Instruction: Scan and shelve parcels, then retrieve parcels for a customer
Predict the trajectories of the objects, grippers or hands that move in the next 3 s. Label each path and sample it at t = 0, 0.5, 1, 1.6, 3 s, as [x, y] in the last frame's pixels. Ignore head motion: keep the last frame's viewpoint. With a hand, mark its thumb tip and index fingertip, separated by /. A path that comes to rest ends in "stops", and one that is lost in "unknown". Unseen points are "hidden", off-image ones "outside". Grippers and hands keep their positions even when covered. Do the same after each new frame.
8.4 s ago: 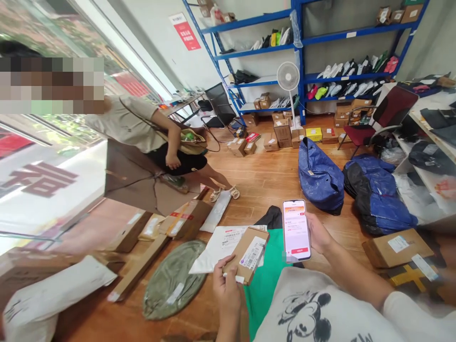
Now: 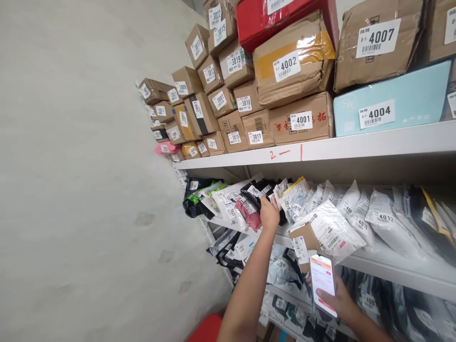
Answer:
smartphone: [323, 284] [325, 284] [325, 285] [326, 287] [321, 275]
small black parcel with white label: [274, 195] [275, 202] [276, 197] [277, 190] [290, 172]
left hand: [270, 199]/[267, 194] [274, 204]/[273, 199] [277, 204]/[281, 207] [276, 197]/[277, 196] [285, 182]/[286, 174]

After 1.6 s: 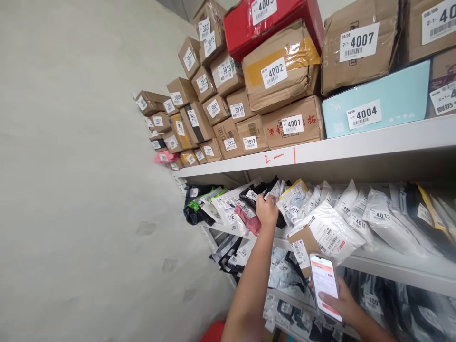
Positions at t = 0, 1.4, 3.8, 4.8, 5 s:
smartphone: [326, 287] [321, 275] hidden hidden hidden
small black parcel with white label: [273, 193] [287, 174] hidden hidden hidden
left hand: [274, 199]/[275, 198] [283, 183]/[284, 175] unknown

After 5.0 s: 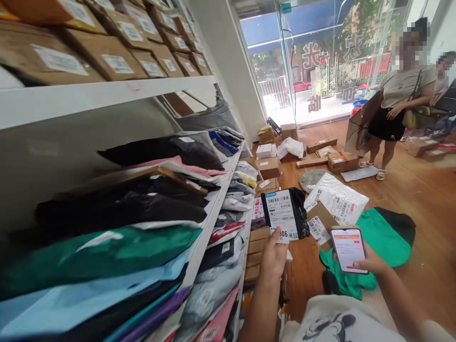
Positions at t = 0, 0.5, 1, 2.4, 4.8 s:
smartphone: [349, 250] [330, 189] [311, 167] [346, 131] hidden
white mailer and flat brown box bundle: [331, 206] [318, 167] [299, 156] [336, 111] hidden
small black parcel with white label: [285, 215] [296, 180] [290, 155] [328, 124] [321, 122]
left hand: [280, 225]/[275, 215] [290, 176]/[293, 173] [283, 153]/[284, 153] [322, 123]/[319, 125] [317, 121]/[315, 122]
right hand: [354, 265]/[339, 241] [331, 197]/[323, 188] [317, 159]/[307, 165] [343, 132]/[346, 132] unknown

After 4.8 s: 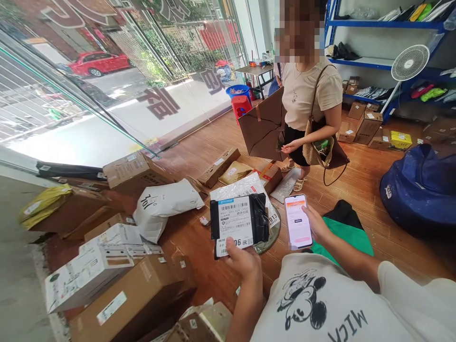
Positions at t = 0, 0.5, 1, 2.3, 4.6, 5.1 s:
smartphone: hidden [299, 220] hidden [296, 229] hidden [296, 230]
white mailer and flat brown box bundle: hidden [247, 186] hidden [245, 168] hidden [264, 188]
small black parcel with white label: [239, 223] [240, 223] [239, 221] [240, 198] [280, 241] [236, 228]
left hand: [228, 235]/[222, 229] [229, 234]/[219, 229] [227, 232]/[217, 227] [226, 212]/[221, 208] [261, 262]/[251, 260] [216, 252]/[210, 245]

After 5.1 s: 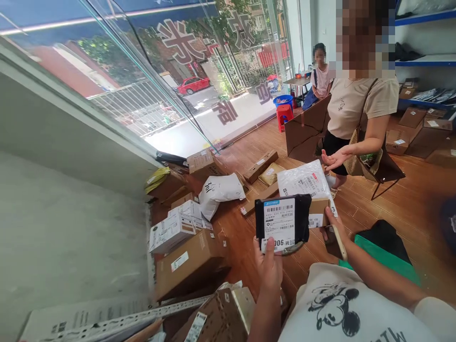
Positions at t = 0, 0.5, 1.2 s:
smartphone: [338, 237] [341, 237] [346, 241]
white mailer and flat brown box bundle: [308, 190] [319, 200] [322, 202]
small black parcel with white label: [283, 221] [274, 214] [271, 213]
left hand: [268, 237]/[261, 231] [264, 231]/[258, 231] [264, 226]/[256, 228]
right hand: [324, 207]/[320, 215] [332, 210]/[327, 219] [336, 211]/[332, 222]

